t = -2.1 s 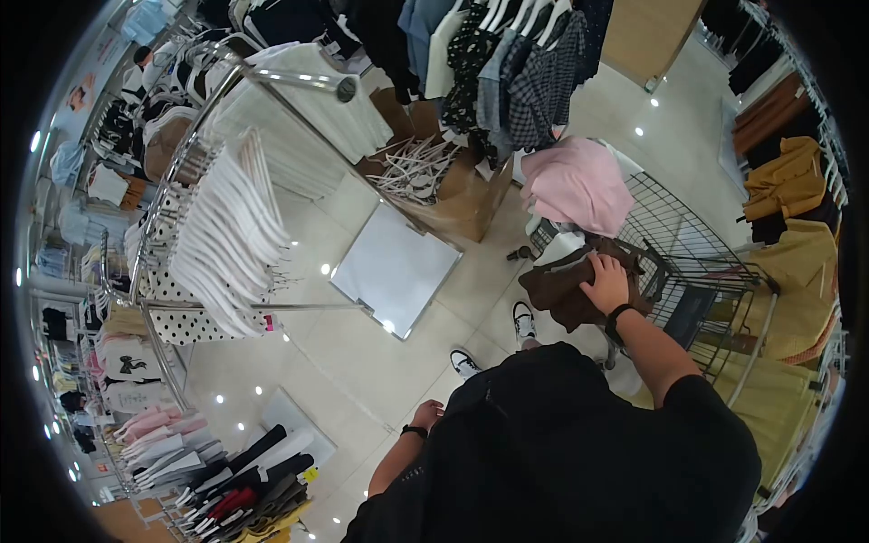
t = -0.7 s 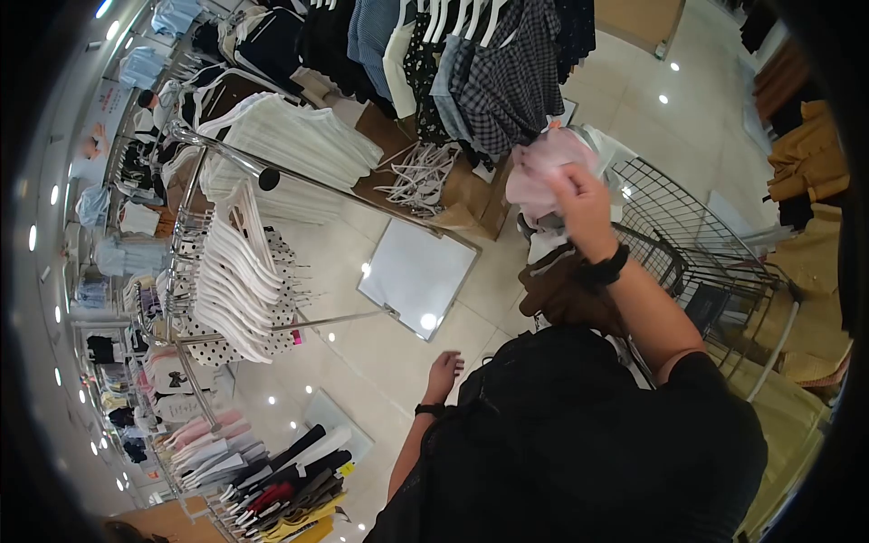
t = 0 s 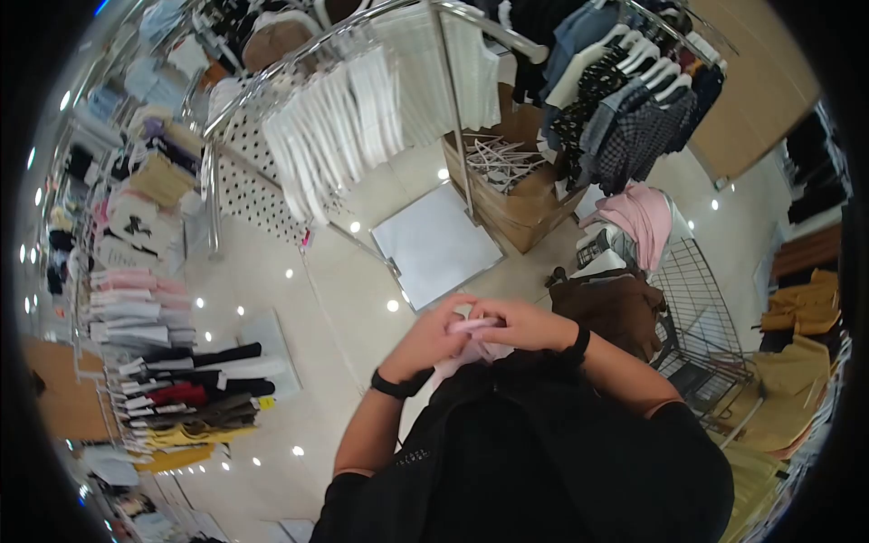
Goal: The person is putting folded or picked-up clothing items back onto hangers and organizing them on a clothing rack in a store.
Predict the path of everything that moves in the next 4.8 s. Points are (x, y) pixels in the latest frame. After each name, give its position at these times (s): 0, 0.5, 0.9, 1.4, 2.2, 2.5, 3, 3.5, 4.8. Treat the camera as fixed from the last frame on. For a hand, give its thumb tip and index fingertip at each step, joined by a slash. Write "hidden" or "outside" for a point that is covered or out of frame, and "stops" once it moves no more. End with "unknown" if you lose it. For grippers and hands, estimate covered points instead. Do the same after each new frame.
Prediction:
pink printed T-shirt: (472, 342) (405, 334) (412, 313) (436, 352) (386, 334) (375, 318) (433, 284) (436, 253) (414, 311)
white hanger: hidden hidden hidden hidden hidden hidden (393, 89) (400, 78) (401, 259)
left hand: (467, 332)/(472, 303) (339, 333)/(342, 327) (337, 309)/(341, 300) (428, 333)/(447, 325) (374, 344)/(374, 339) (396, 331)/(396, 325) (424, 297)/(422, 300) (439, 273)/(435, 274) (350, 324)/(345, 317)
right hand: (478, 334)/(472, 323) (475, 320)/(475, 309) (473, 292)/(469, 285) (450, 348)/(448, 336) (471, 310)/(478, 305) (453, 266)/(456, 265) (402, 109)/(403, 113) (402, 97)/(407, 102) (461, 218)/(450, 242)

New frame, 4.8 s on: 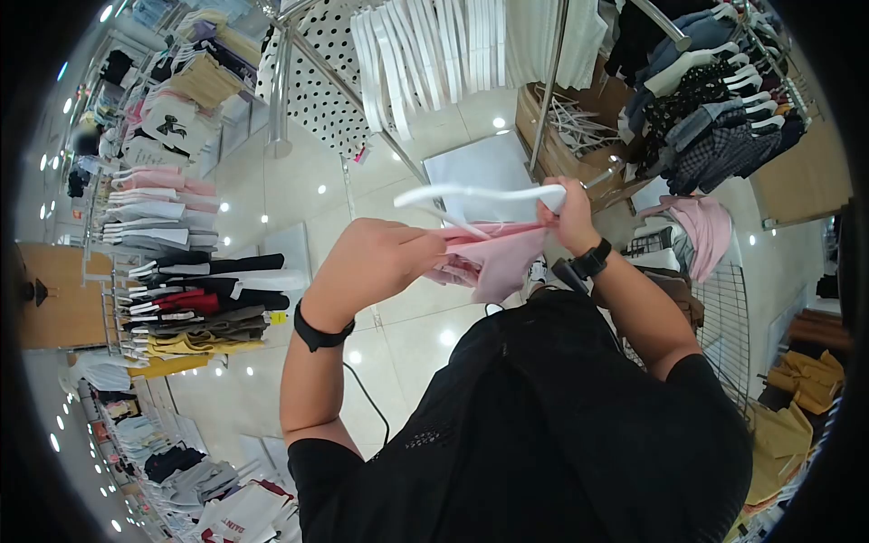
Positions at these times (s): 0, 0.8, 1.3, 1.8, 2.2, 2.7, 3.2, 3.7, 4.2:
pink printed T-shirt: (492, 258) (529, 260) (564, 221) (572, 181) (593, 141) (580, 91) (556, 71) stops
white hanger: (489, 198) (531, 226) (562, 171) (608, 129) (628, 74) (577, 7) outside stops
white hanger: hidden hidden hidden hidden hidden hidden (503, 4) (495, 26) (550, 96)
left hand: (433, 260)/(431, 252) (500, 257)/(502, 229) (514, 205)/(513, 193) (573, 140)/(569, 132) (602, 82)/(598, 77) (563, 61)/(552, 28) (467, 274)/(467, 278) (460, 314)/(460, 313) (460, 345)/(457, 345)
right hand: (563, 173)/(546, 194) (542, 200)/(548, 208) (612, 169)/(610, 164) (631, 141)/(631, 137) (635, 88)/(638, 93) (597, 14)/(595, 10) (523, 40)/(519, 41) (485, 11)/(492, 17) (580, 143)/(579, 143)

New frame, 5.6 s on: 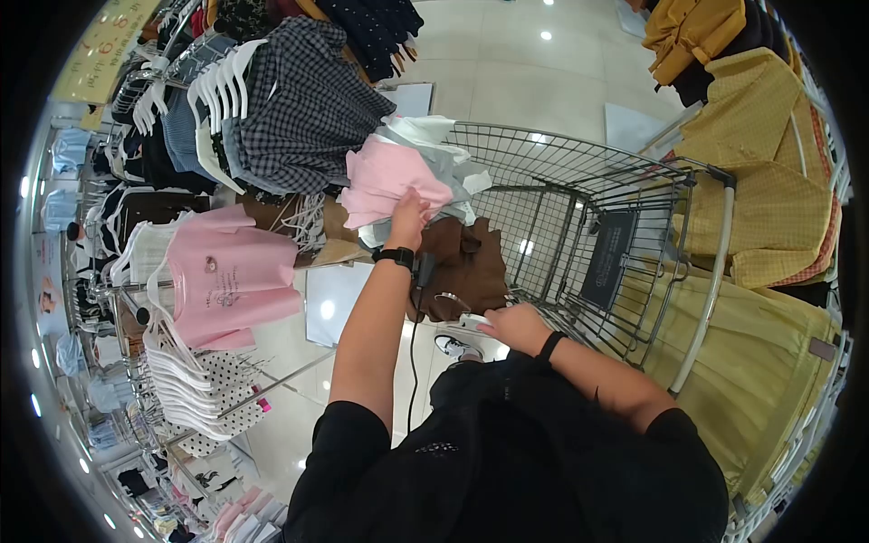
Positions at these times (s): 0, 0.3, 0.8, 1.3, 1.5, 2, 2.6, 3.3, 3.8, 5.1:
pink printed T-shirt: (390, 182) (361, 195) (274, 344) (263, 452) (282, 439) (283, 448) (309, 457) (338, 388) (329, 395) (320, 433)
white hanger: (472, 323) (473, 333) (350, 284) (269, 366) (268, 383) (265, 408) (246, 451) (255, 367) (249, 246) (302, 424)
left hand: (417, 190)/(416, 184) (290, 218)/(286, 191) (193, 391)/(173, 374) (219, 481)/(203, 477) (227, 493)/(216, 493) (255, 501)/(246, 501) (298, 487)/(297, 481) (310, 419)/(319, 416) (290, 429)/(307, 432) (260, 476)/(267, 474)
right hand: (480, 327)/(497, 320) (490, 330)/(499, 324) (440, 300)/(440, 301) (298, 387)/(299, 366) (289, 401)/(291, 379) (286, 423)/(281, 402) (276, 452)/(274, 449) (303, 379)/(303, 371) (312, 250)/(298, 233) (306, 406)/(322, 406)

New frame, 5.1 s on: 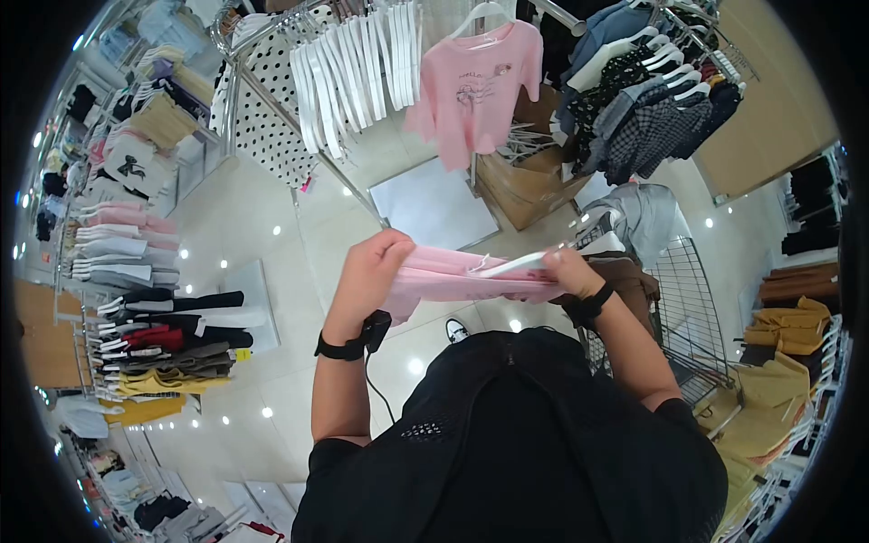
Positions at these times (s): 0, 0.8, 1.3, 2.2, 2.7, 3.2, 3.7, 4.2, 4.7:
pink printed T-shirt: (468, 278) (483, 268) (507, 244) (492, 103) (489, 92) stops
white hanger: (536, 259) (459, 229) (506, 184) (486, 26) (488, 14) stops
white hanger: hidden hidden hidden hidden (422, 29) (427, 41) (494, 124) (583, 278) (632, 321)
left hand: (403, 238)/(408, 247) (426, 253)/(424, 248) (463, 224)/(461, 194) (427, 277)/(429, 284) (428, 274)/(430, 279) (417, 321)/(418, 323) (395, 350)/(399, 340) (456, 292)/(458, 295) (612, 254)/(611, 256)
right hand: (540, 251)/(534, 266) (517, 227)/(514, 225) (539, 192)/(550, 195) (513, 29)/(511, 23) (437, 45)/(432, 45) (420, 22)/(422, 26) (526, 152)/(529, 156) (607, 274)/(602, 300) (645, 318)/(635, 333)

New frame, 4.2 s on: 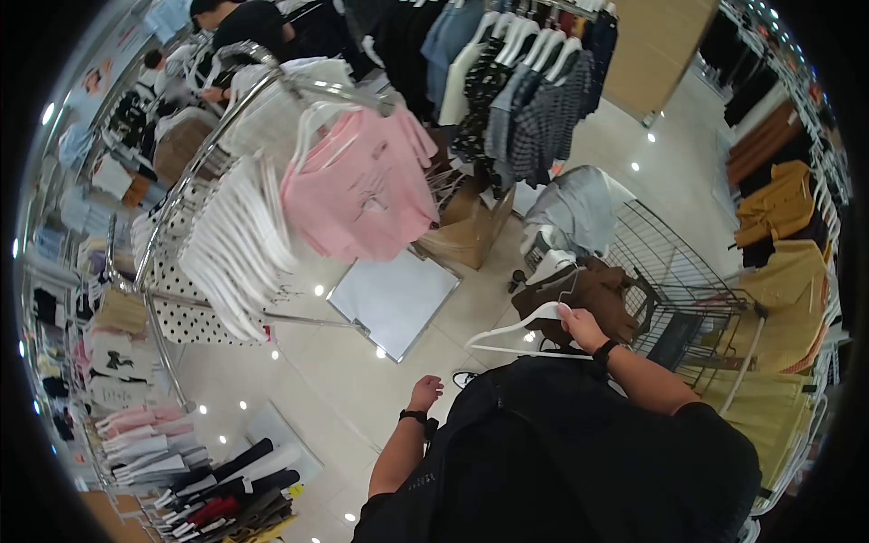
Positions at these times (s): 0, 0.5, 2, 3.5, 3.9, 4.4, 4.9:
gray T-shirt: (576, 208) (576, 208) (518, 301) (567, 386) (618, 403) (630, 399) (604, 398)
white hanger: (539, 319) (608, 328) (629, 256) (651, 341) (672, 344) (688, 326) (645, 318)
left hand: (437, 376)/(441, 376) (558, 279)/(559, 279) (526, 283)/(534, 277) (544, 395)/(534, 376) (603, 383)/(595, 369) (605, 426)/(607, 421) (600, 421)/(595, 429)
right hand: (560, 304)/(568, 328) (619, 320)/(618, 334) (597, 313)/(586, 292) (619, 416)/(617, 418) (653, 411)/(653, 411) (669, 376)/(669, 376) (661, 356)/(656, 348)

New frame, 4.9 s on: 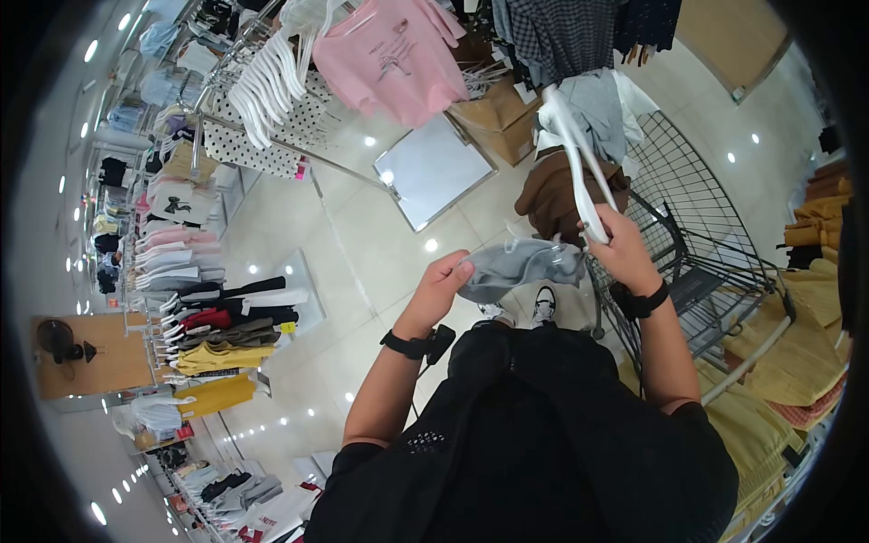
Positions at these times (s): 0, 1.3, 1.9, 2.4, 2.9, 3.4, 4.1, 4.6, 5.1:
gray T-shirt: (519, 266) (444, 337) (520, 294) (476, 249) (402, 203) (413, 82) (368, 47) (359, 56) (349, 47)
white hanger: (577, 176) (515, 284) (537, 270) (492, 229) (445, 165) (462, 46) (392, 31) (410, 37) (393, 35)
left hand: (476, 263)/(475, 278) (382, 333)/(386, 339) (516, 289)/(512, 282) (446, 237)/(444, 239) (353, 200)/(356, 185) (370, 195)/(374, 194) (367, 213)/(373, 217) (364, 186)/(367, 191) (361, 168)/(367, 173)
right hand: (591, 234)/(585, 220) (488, 298)/(495, 298) (537, 262)/(541, 266) (482, 223)/(496, 220) (421, 151)/(433, 146) (439, 29)/(451, 32) (367, 7)/(369, 4) (372, 9)/(379, 8) (379, 7)/outside

